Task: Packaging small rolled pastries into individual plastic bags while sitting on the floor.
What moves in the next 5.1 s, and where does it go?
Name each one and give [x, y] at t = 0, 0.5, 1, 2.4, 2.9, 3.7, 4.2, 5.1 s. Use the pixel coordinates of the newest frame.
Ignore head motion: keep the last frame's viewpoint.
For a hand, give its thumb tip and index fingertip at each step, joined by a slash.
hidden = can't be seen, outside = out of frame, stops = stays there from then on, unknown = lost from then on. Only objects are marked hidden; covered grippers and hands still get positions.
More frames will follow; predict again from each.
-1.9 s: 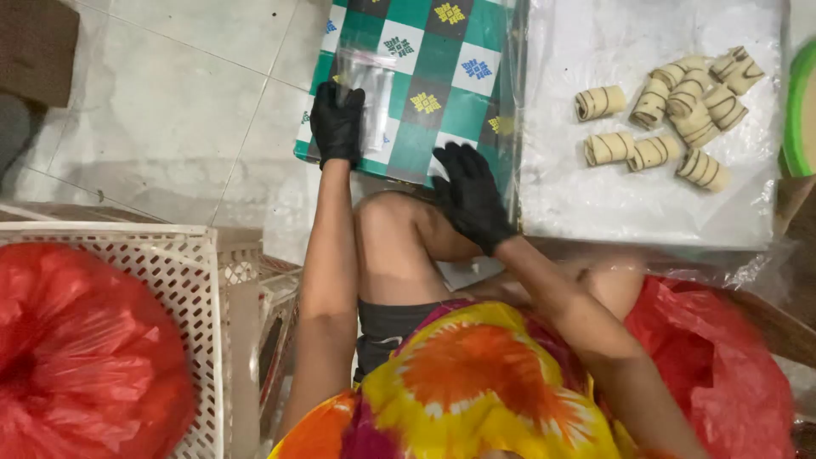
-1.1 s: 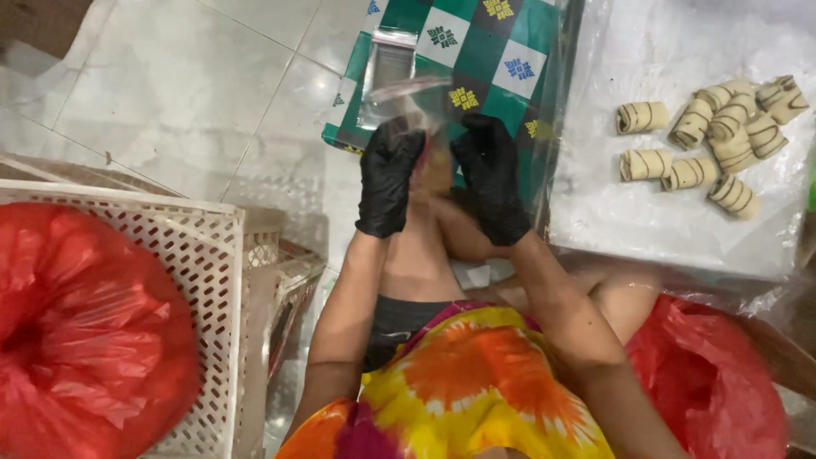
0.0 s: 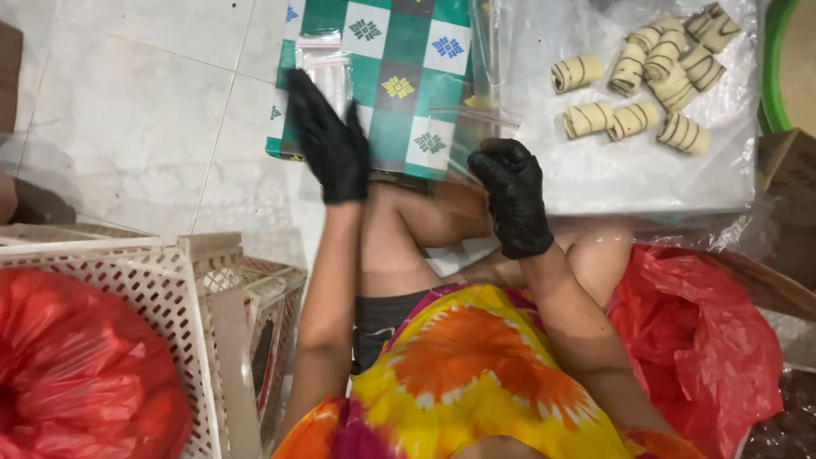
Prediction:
clear plastic wrappers: [469, 153] [486, 169] [482, 172] [513, 196] [510, 199] [513, 203] [521, 200] [558, 213]
left hand: [353, 100]/[302, 77] [465, 160]/[461, 140] [458, 166]/[453, 137] [514, 191]/[515, 152] [483, 205]/[477, 147] [509, 191]/[519, 167] [513, 186]/[505, 136] [523, 216]/[539, 143]
right hand: [481, 166]/[487, 147] [503, 154]/[513, 151] [498, 160]/[504, 158] [507, 148]/[514, 130] [631, 107]/[624, 96] [514, 173]/[520, 162] [515, 185]/[523, 171] [583, 194]/[587, 180]

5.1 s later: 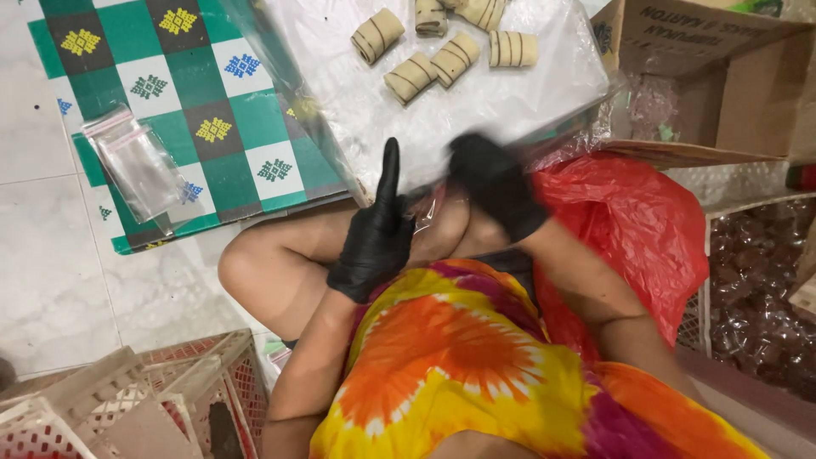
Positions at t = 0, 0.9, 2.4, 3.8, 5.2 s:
clear plastic wrappers: [425, 208] [242, 144] stops
striped rolled pastry: [377, 36] [377, 36] [275, 189] [271, 191] [286, 192]
left hand: [410, 215]/[384, 144] [289, 194]/[269, 164] [307, 219]/[301, 204] [290, 194]/[283, 184] [285, 181]/[281, 173]
right hand: [466, 161]/[464, 146] [655, 5]/[636, 3] [306, 192]/[287, 165] [514, 79]/[516, 73] [446, 153]/[435, 134]

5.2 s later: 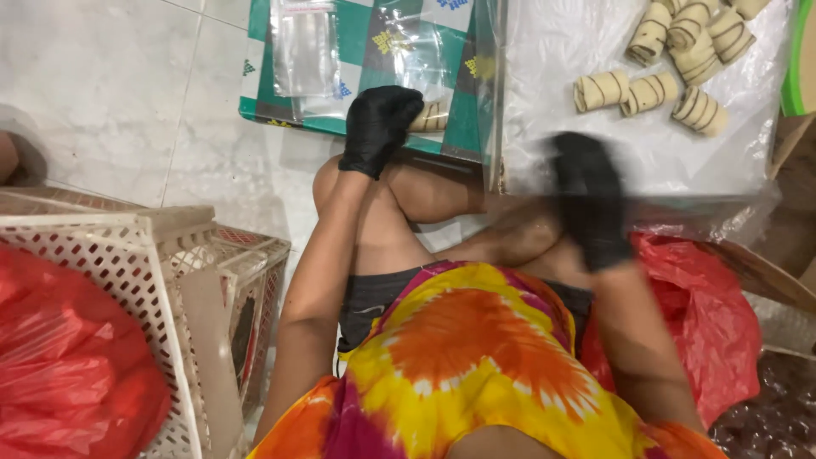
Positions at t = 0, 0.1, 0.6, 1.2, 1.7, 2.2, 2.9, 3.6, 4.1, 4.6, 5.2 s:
striped rolled pastry: [427, 117] [430, 114] [416, 113] [420, 103] [428, 65] hidden hidden hidden hidden hidden hidden
striped rolled pastry: [600, 91] [600, 91] [600, 91] [600, 91] [600, 91] [600, 91] [605, 77] [418, 116] [421, 122] [410, 119] [400, 66]
left hand: [418, 106]/[417, 96] [424, 105]/[424, 98] [417, 130]/[422, 54] [415, 117]/[407, 31] [416, 158]/[420, 129] [415, 148]/[420, 133] [406, 151]/[417, 140] [413, 156]/[417, 141] [418, 124]/[417, 111] [399, 112]/[388, 63] [419, 136]/[419, 114]
right hand: [582, 160]/[582, 137] [454, 151]/[442, 128] [431, 128]/[423, 109] [431, 114]/[426, 94] [427, 81]/[424, 37] outside [610, 82]/[608, 46] [420, 133]/[418, 101] [426, 113]/[418, 101] [420, 130]/[410, 105] [412, 89]/[396, 52]

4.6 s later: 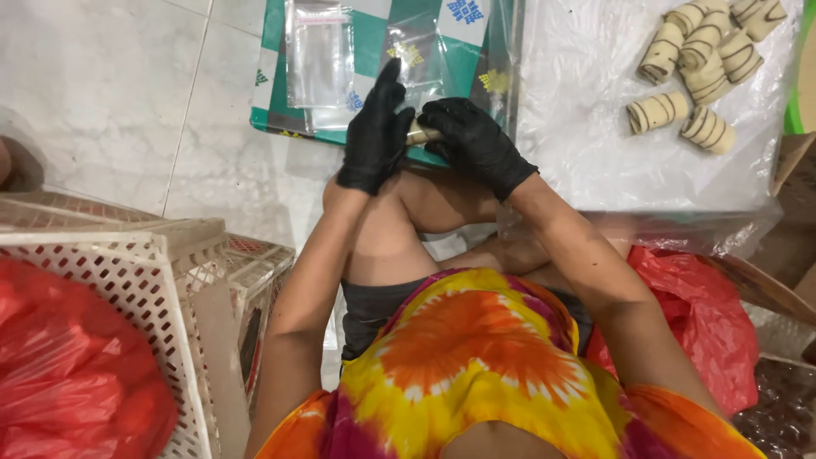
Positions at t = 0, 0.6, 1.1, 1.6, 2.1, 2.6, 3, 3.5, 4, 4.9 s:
striped rolled pastry: [423, 133] [415, 79] outside hidden hidden hidden hidden hidden hidden hidden
striped rolled pastry: [657, 112] [657, 112] [657, 112] [672, 106] [436, 127] [445, 133] [435, 130] [425, 92] outside hidden
left hand: [411, 124]/[403, 75] [431, 149]/[433, 127] [419, 141]/[426, 128] [431, 171]/[439, 160] [431, 176]/[440, 163] [432, 129]/[435, 117] [419, 109]/[419, 68] [411, 102]/[404, 82] [428, 142]/[434, 130] [428, 164]/[438, 152]
right hand: [432, 143]/[423, 118] [425, 101]/[412, 65] [507, 71]/[498, 45] [643, 128]/[674, 88] [437, 145]/[436, 116] [450, 121]/[443, 113] [443, 145]/[438, 117] [436, 93]/[435, 67] [406, 22]/outside [679, 60]/[642, 45]

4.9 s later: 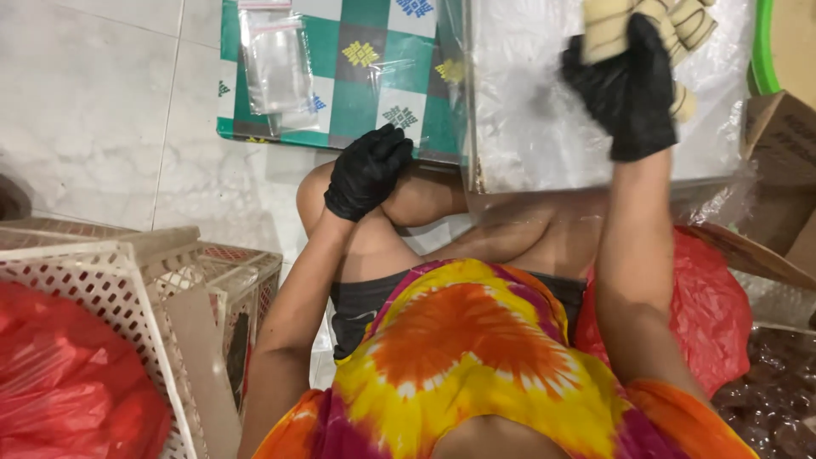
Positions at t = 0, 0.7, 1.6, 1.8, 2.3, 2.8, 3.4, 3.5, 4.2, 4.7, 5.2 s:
clear plastic wrappers: [400, 87] [400, 87] [396, 95] [381, 82] [366, 24] hidden hidden hidden hidden hidden hidden
clear plastic bag: [275, 66] [275, 66] [275, 66] [275, 66] [275, 66] [276, 45] [281, 55] [281, 57] [294, 83] [417, 136] [415, 132]
striped rolled pastry: [604, 31] [400, 115] [400, 111] [385, 89] [371, 28] hidden hidden hidden hidden hidden hidden
left hand: [402, 155]/[409, 143] [398, 155]/[404, 144] [403, 125]/[388, 64] [380, 97]/[355, 45] [292, 73]/[255, 48] [290, 71]/[265, 46] [288, 70]/[260, 35] [288, 73]/[257, 34] [299, 88]/[297, 65] [392, 128]/[393, 107] [380, 134]/[356, 101]
right hand: [632, 25]/[596, 15] [411, 129]/[396, 98] [403, 122]/[398, 100] [399, 92]/[394, 75] [364, 31]/[367, 29] [382, 111]/[378, 102] [399, 139]/[390, 130] [399, 140]/[389, 131] [404, 140]/[399, 124] [419, 130]/[426, 124] [437, 132]/[449, 123]

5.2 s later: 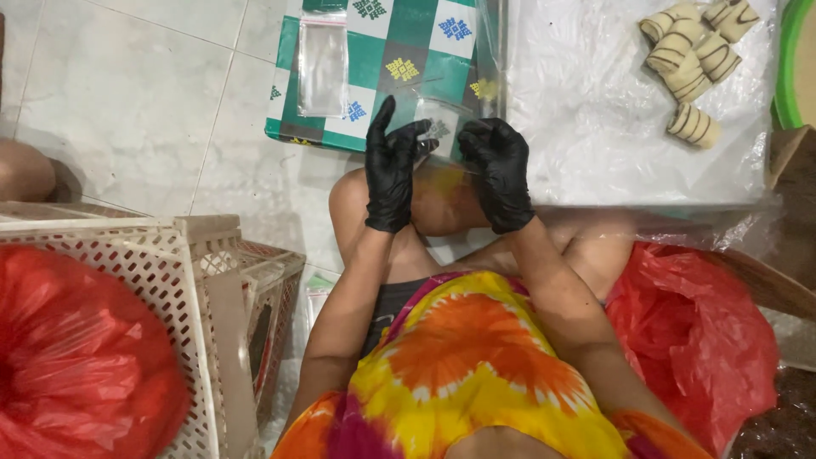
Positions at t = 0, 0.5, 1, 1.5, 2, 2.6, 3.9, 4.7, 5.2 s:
clear plastic bag: [442, 130] [445, 135] [447, 136] [450, 137] [447, 139] [455, 145] [489, 166] stops
left hand: [410, 134]/[390, 103] [430, 140]/[427, 126] [416, 137]/[396, 102] [428, 138]/[429, 112] [426, 138]/[430, 113] [432, 148]/[442, 125] [464, 166]/[465, 123] [471, 179]/[480, 140] [469, 176]/[473, 143]
right hand: [464, 137]/[475, 129] [461, 140]/[475, 126] [462, 144]/[476, 137] [457, 152]/[471, 142] [447, 164]/[457, 142] [450, 173]/[459, 140] [487, 137]/[486, 121] [495, 133]/[494, 127] [482, 151]/[480, 136]

